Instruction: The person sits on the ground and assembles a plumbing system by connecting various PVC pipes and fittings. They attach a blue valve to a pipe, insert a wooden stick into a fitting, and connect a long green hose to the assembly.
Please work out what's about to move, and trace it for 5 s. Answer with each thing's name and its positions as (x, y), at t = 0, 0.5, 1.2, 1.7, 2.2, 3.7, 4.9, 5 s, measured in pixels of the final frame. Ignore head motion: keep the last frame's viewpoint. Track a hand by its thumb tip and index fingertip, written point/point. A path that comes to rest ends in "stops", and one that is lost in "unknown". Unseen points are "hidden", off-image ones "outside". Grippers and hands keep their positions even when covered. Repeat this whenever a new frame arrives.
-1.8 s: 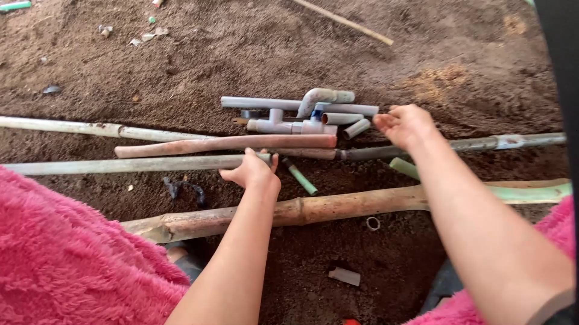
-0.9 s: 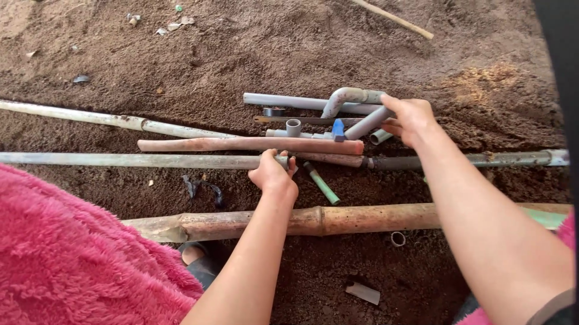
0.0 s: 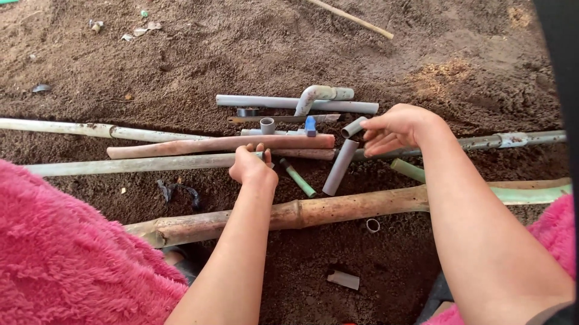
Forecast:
long weathered grey pipe: (143, 164) (150, 156) (173, 152) (174, 153) (167, 148) (163, 157) (167, 167) (164, 168)
short grey PVC pipe: (340, 167) (327, 133) (326, 139) (328, 140) (373, 198) stops
short green hose piece with black tip: (299, 179) (299, 179) (299, 179) (299, 179) (299, 179) (307, 141) (325, 183) (325, 183)
left hand: (247, 150)/(247, 151) (234, 132)/(251, 135) (247, 126)/(263, 127) (268, 126)/(263, 141) (250, 119)/(257, 129) (259, 126)/(263, 135) (260, 147)/(263, 154) (260, 147)/(263, 154)
right hand: (363, 123)/(370, 138) (341, 110)/(349, 116) (341, 120)/(348, 118) (341, 119)/(348, 118) (351, 150)/(356, 146) (328, 131)/(326, 136) (319, 154)/(326, 135) (319, 154)/(326, 139)

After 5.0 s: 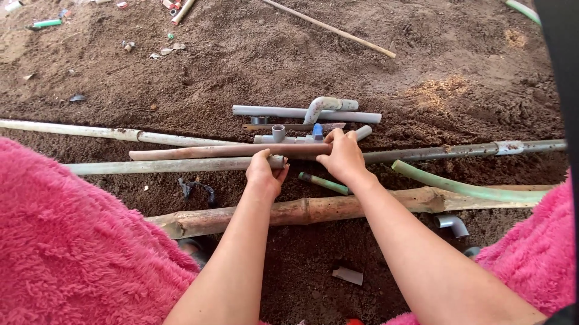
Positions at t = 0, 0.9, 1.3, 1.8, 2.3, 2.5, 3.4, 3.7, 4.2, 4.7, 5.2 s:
long weathered grey pipe: (172, 166) (171, 160) (177, 157) (177, 157) (176, 149) (176, 149) (176, 156) (178, 159) (180, 158) (177, 158) (175, 153)
reddish-brown hose length: (232, 150) (240, 85) (370, 67) (389, 109) (390, 119) (416, 133) (424, 155) (422, 161) (414, 158) (412, 160) (407, 164)
left hand: (264, 150)/(267, 157) (224, 146)/(245, 145) (249, 135)/(263, 139) (253, 139)/(263, 139) (272, 126)/(267, 124) (273, 127)/(268, 125) (287, 133)/(282, 141) (288, 137)/(284, 146) (294, 139)/(269, 152) (297, 146)/(282, 150) (273, 128)/(281, 134)
right hand: (320, 158)/(328, 143) (327, 123)/(329, 135) (331, 98)/(326, 100) (388, 117)/(377, 112) (346, 112)/(342, 114) (339, 113)/(345, 122) (328, 127)/(348, 144) (326, 132)/(345, 151) (324, 137)/(335, 163) (305, 149)/(302, 157) (299, 152)/(305, 142)

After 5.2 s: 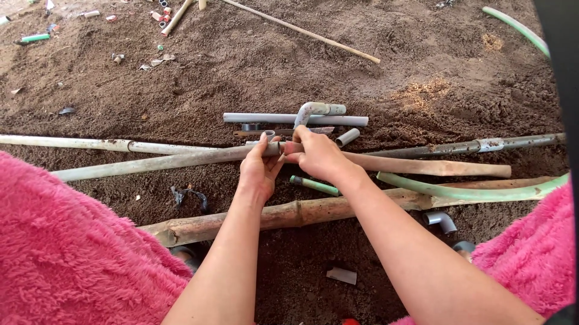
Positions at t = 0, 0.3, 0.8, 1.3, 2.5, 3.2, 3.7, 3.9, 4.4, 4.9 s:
long weathered grey pipe: (166, 162) (166, 166) (178, 172) (170, 172) (167, 167) (172, 163) (169, 163) (171, 166) stops
reddish-brown hose length: (396, 165) (398, 170) (411, 181) (415, 173) (399, 155) (398, 159) (396, 160) (399, 162) stops
left hand: (263, 134)/(271, 140) (261, 138)/(270, 143) (233, 154)/(248, 164) (243, 150)/(256, 165) (255, 140)/(263, 156) (259, 133)/(270, 148) (256, 133)/(268, 148) (260, 137)/(271, 152) (261, 142)/(272, 156) (265, 142)/(275, 157)
right hand: (289, 157)/(295, 147) (282, 159)/(284, 150) (276, 166)/(280, 173) (281, 165)/(286, 168) (285, 162)/(285, 154) (294, 148)/(292, 143) (286, 157)/(290, 145) (291, 154)/(292, 153) (293, 157)/(293, 157) (298, 158)/(296, 150)

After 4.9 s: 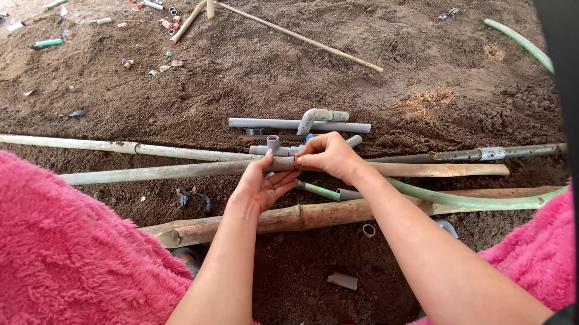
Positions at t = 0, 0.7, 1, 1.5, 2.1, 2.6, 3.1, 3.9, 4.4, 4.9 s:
reddish-brown hose length: (402, 170) (395, 170) (411, 176) (406, 176) (413, 173) (398, 175) stops
left hand: (268, 147)/(277, 161) (262, 148)/(272, 164) (268, 150)/(275, 167) (270, 150)/(271, 166) (269, 151)/(272, 168) (269, 152)/(270, 167) (269, 154)/(270, 169) (269, 153)/(271, 168) (284, 154)/(279, 170) (289, 154)/(285, 167)
right hand: (299, 162)/(298, 155) (290, 174)/(289, 168) (298, 171)/(291, 169) (295, 165)/(294, 161) (292, 163)/(288, 160) (284, 172)/(285, 163) (287, 167)/(288, 163) stops

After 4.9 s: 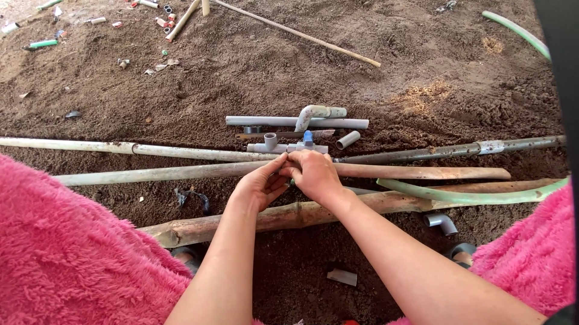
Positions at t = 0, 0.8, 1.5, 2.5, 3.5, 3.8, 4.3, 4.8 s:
long weathered grey pipe: (167, 173) (167, 174) (166, 181) (164, 182) (165, 185) (179, 185) stops
reddish-brown hose length: (396, 172) (396, 173) (396, 198) (396, 199) (380, 160) (321, 92) (275, 122) (252, 112)
left hand: (286, 152)/(282, 166) (288, 156)/(284, 168) (243, 160)/(251, 159) (242, 155)/(243, 171) (262, 166)/(264, 173) (328, 189)/(336, 178) (343, 162)/(338, 152) (286, 124)/(285, 135)
right hand: (287, 169)/(284, 163) (287, 169)/(286, 167) (271, 175)/(282, 184) (273, 179)/(281, 183) (234, 107)/(248, 106) (217, 51)/(223, 30) (273, 140)/(271, 114) (292, 166)/(301, 164)

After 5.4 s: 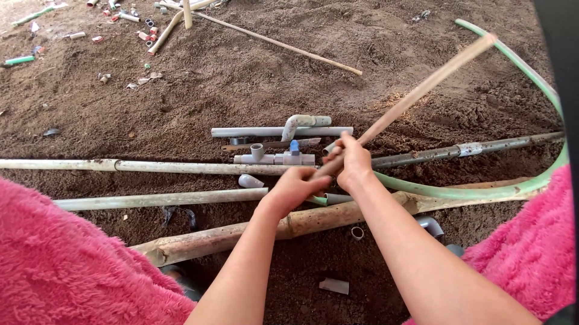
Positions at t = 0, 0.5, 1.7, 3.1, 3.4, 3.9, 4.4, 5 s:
reddish-brown hose length: (398, 108) (388, 94) (338, 139) (337, 136) (311, 136) (324, 142) (360, 122) (351, 141)
left hand: (334, 184)/(327, 180) (293, 159)/(297, 156) (305, 171)/(298, 178) (301, 145)/(315, 166) (265, 148)/(269, 163) (267, 147)/(272, 167) (262, 151)/(264, 168) (251, 154)/(256, 167)
right hand: (345, 130)/(339, 143) (329, 123)/(321, 125) (313, 149)/(311, 148) (318, 143)/(316, 143) (280, 154)/(282, 146) (281, 157)/(288, 159) (324, 124)/(329, 133) (296, 151)/(299, 154)

